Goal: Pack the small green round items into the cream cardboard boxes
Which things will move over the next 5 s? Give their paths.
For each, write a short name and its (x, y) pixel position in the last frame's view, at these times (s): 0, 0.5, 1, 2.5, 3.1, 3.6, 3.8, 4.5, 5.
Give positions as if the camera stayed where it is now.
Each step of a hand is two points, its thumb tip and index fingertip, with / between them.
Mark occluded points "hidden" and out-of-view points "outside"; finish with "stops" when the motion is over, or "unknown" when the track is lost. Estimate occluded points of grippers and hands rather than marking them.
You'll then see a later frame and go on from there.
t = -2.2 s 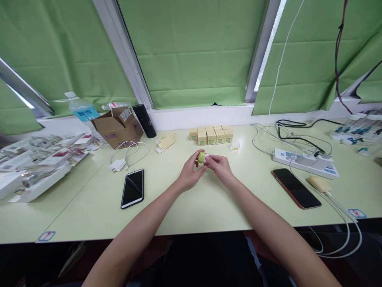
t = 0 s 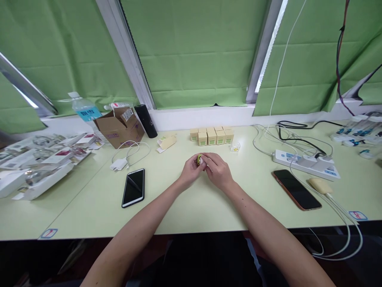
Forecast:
small green and white round item: (200, 159) (200, 159) (195, 154) (192, 152) (198, 154) (201, 157) (201, 157) (201, 156) (203, 158)
clear plastic holder with yellow pieces: (236, 147) (236, 147) (236, 147) (229, 150) (207, 158) (206, 160) stops
left hand: (207, 162)/(207, 156) (206, 162)/(207, 159) (195, 155)/(198, 151) (191, 154)/(192, 148) (199, 158)/(198, 148) (202, 160)/(202, 153) (203, 160)/(203, 153) (204, 159)/(194, 153) (204, 161)/(200, 158)
right hand: (206, 163)/(197, 155) (205, 163)/(199, 154) (211, 157)/(215, 144) (224, 150)/(226, 146) (204, 165)/(206, 154) (202, 166)/(205, 156) (201, 166)/(206, 157) (203, 164)/(207, 153) (204, 162)/(204, 157)

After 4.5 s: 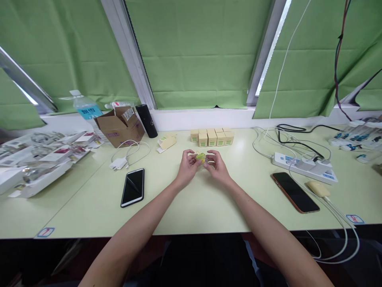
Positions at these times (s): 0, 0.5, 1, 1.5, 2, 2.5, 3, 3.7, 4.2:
clear plastic holder with yellow pieces: (202, 160) (203, 162) (205, 166) stops
cream cardboard box: (168, 143) (168, 143) (168, 143) (168, 143) (179, 140) (199, 136) (211, 149) (201, 156) (202, 157)
left hand: (204, 160)/(194, 154) (204, 162)/(201, 159) (201, 164)/(199, 156) (171, 151)/(170, 145) unknown
right hand: (203, 165)/(207, 154) (204, 163)/(205, 158) (205, 167)/(208, 163) (209, 172)/(212, 158) (209, 172)/(211, 156) (211, 158)/(213, 144) (214, 157)/(209, 148) (208, 165)/(203, 156) (206, 164)/(204, 156)

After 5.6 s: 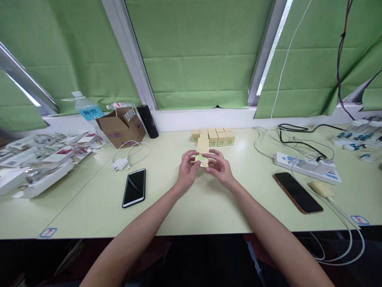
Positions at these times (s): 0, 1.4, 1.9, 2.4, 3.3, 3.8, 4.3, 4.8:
cream cardboard box: (202, 155) (202, 153) (189, 155) (193, 162) (200, 166) (206, 167) stops
left hand: (200, 160)/(198, 155) (204, 165)/(198, 156) (188, 161)/(183, 150) (192, 168)/(186, 151) (209, 172)/(208, 163) (207, 172)/(199, 165) (206, 173)/(200, 163) (206, 172)/(202, 159)
right hand: (206, 169)/(203, 156) (203, 168)/(199, 160) (207, 168)/(209, 151) (207, 169)/(207, 161) (205, 168)/(204, 155) (210, 168)/(205, 158) (207, 167)/(204, 170) (216, 158)/(215, 156)

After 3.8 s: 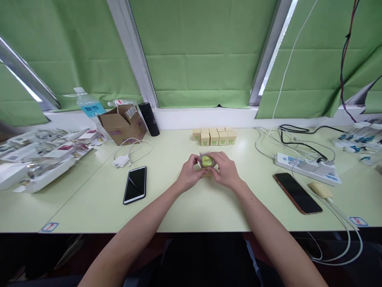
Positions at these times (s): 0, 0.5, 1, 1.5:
left hand: (207, 171)/(200, 164) (206, 171)/(201, 162) (207, 171)/(203, 158) (202, 163)/(198, 155)
right hand: (210, 167)/(206, 157) (207, 166)/(204, 169) (217, 157)/(216, 155) (208, 161)/(211, 157)

